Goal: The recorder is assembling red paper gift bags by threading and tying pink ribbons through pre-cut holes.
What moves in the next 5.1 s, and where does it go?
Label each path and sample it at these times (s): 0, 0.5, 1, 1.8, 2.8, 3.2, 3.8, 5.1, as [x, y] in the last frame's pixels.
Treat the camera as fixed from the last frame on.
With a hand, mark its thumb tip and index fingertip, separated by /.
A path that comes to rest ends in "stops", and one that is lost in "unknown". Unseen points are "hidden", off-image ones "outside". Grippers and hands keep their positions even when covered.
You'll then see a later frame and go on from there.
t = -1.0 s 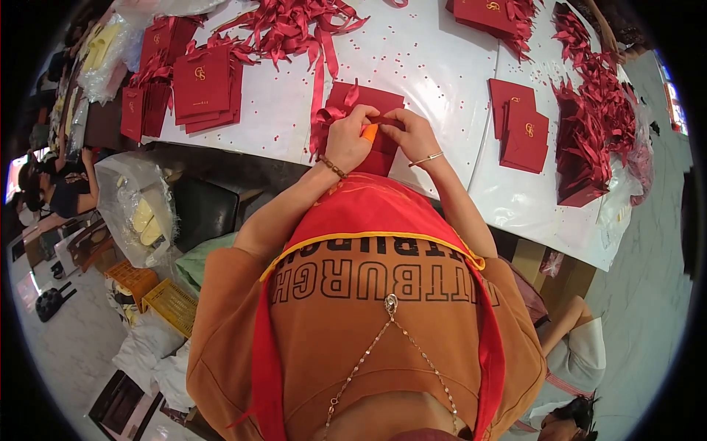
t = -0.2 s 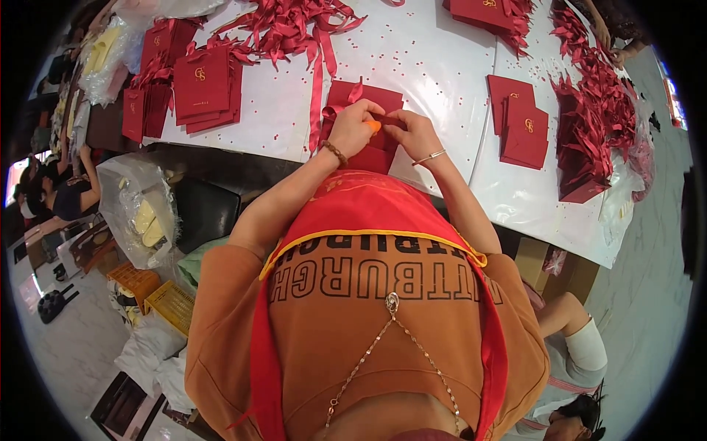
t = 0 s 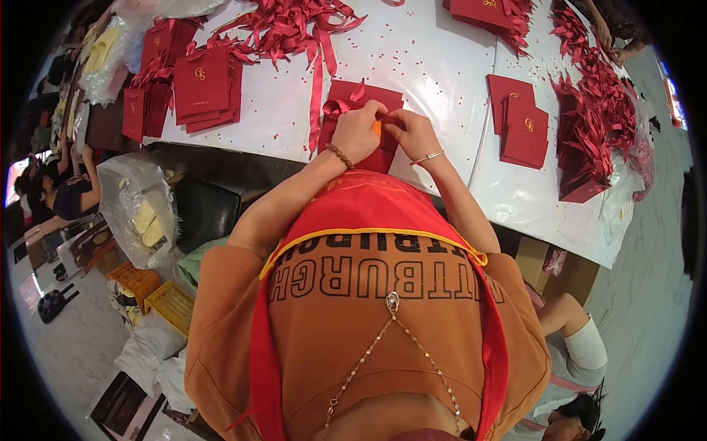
red paper gift bag: [366, 149] [365, 149] [367, 149] [352, 148] [351, 146] [348, 145] [359, 127] [372, 136]
pink satin ribbon: [334, 108] [330, 110] [333, 112] [345, 129] [343, 125] [346, 125] [389, 97] [402, 80]
pink satin ribbon: [317, 92] [317, 92] [317, 92] [317, 92] [317, 92] [317, 92] [317, 92] [303, 79]
left hand: [376, 122]/[382, 111] [371, 123]/[377, 115] [377, 122]/[379, 111] [375, 116]/[362, 116] [381, 84]/[370, 101] [384, 89]/[380, 100] [371, 92]/[391, 96] [327, 127]/[327, 122]
right hand: [388, 127]/[388, 118] [388, 126]/[387, 111] [386, 128]/[383, 114] [382, 135]/[386, 122] [382, 135]/[385, 128] [373, 139]/[374, 120] [401, 122]/[406, 101] [370, 117]/[376, 97]

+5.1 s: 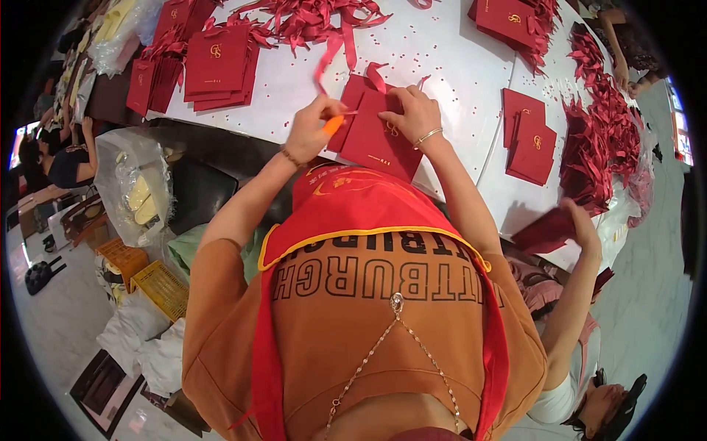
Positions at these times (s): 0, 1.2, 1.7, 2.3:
pink satin ribbon: [324, 68] [351, 56] stops
left hand: [341, 120]/[342, 115] [373, 105]/[374, 103] [377, 103]/[379, 100] [377, 105]/[375, 97]

